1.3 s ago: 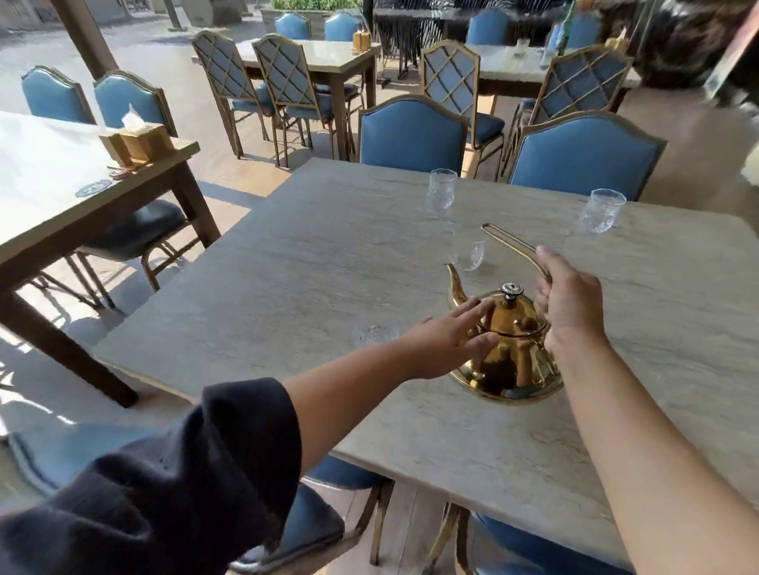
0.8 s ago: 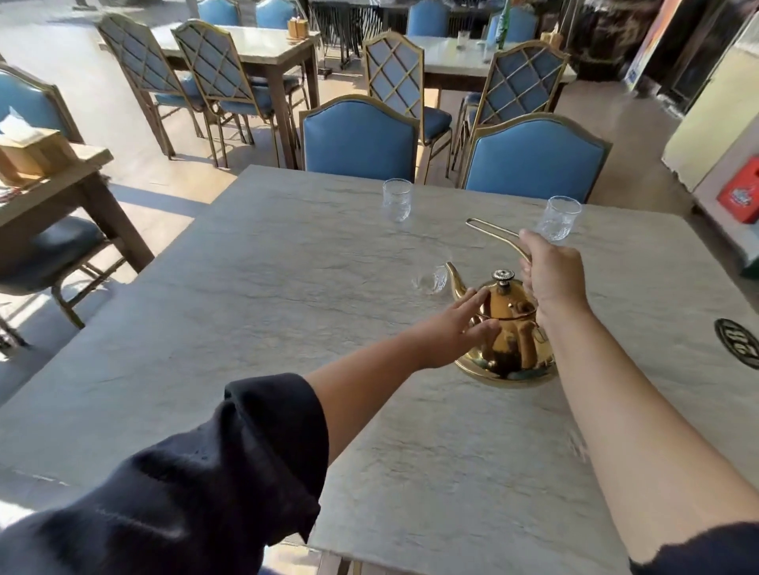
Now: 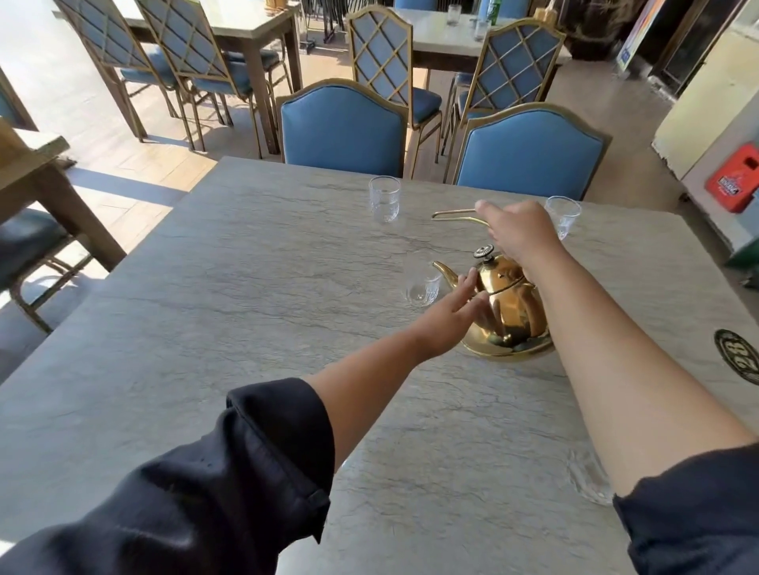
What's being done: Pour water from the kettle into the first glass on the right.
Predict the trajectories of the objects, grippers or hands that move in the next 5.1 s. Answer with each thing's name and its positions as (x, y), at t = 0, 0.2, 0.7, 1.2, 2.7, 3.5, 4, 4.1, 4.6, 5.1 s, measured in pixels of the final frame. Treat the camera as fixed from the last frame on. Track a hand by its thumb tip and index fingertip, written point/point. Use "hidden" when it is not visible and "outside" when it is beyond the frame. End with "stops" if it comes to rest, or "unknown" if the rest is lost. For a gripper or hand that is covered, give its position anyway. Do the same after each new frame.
gold metal kettle: (505, 306) (502, 303) (504, 304) (505, 303) (506, 301) (502, 315) (524, 347) (540, 360) (673, 407) outside
left hand: (488, 297)/(475, 271) (483, 292)/(472, 269) (482, 291)/(474, 271) (482, 290)/(474, 271) (482, 289)/(473, 271) (484, 296)/(478, 274) (522, 335)/(508, 283) (539, 347)/(522, 290) (670, 411)/(631, 331) outside/(712, 339)
right hand: (477, 198)/(487, 232) (467, 196)/(476, 230) (463, 200)/(475, 234) (460, 202)/(479, 233) (457, 202)/(477, 233) (496, 207)/(503, 252) (579, 232)/(564, 276) (601, 240)/(582, 287) outside/(740, 330) outside

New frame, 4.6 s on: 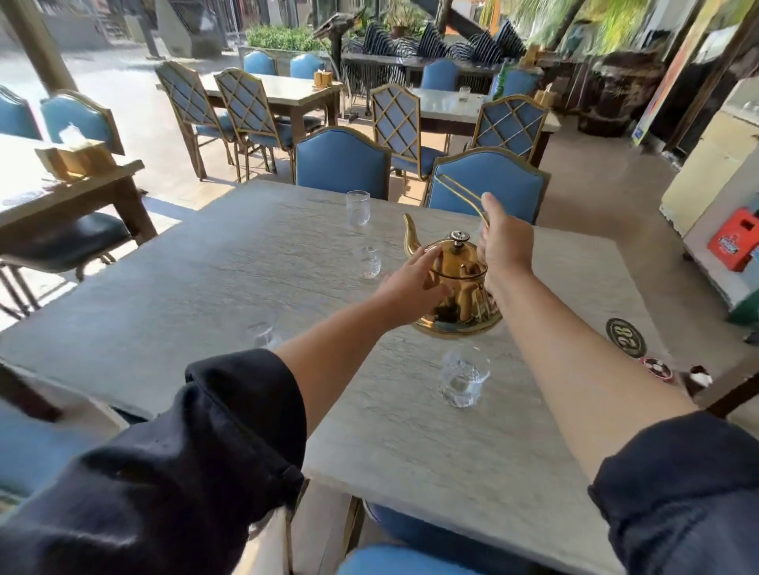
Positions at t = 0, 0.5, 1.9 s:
gold metal kettle: (457, 287) (526, 293) (492, 269)
left hand: (453, 288)/(442, 246) (523, 297)/(504, 260) (494, 284)/(474, 259)
right hand: (485, 192)/(474, 226) (558, 204)/(551, 237) (494, 216)/(510, 236)

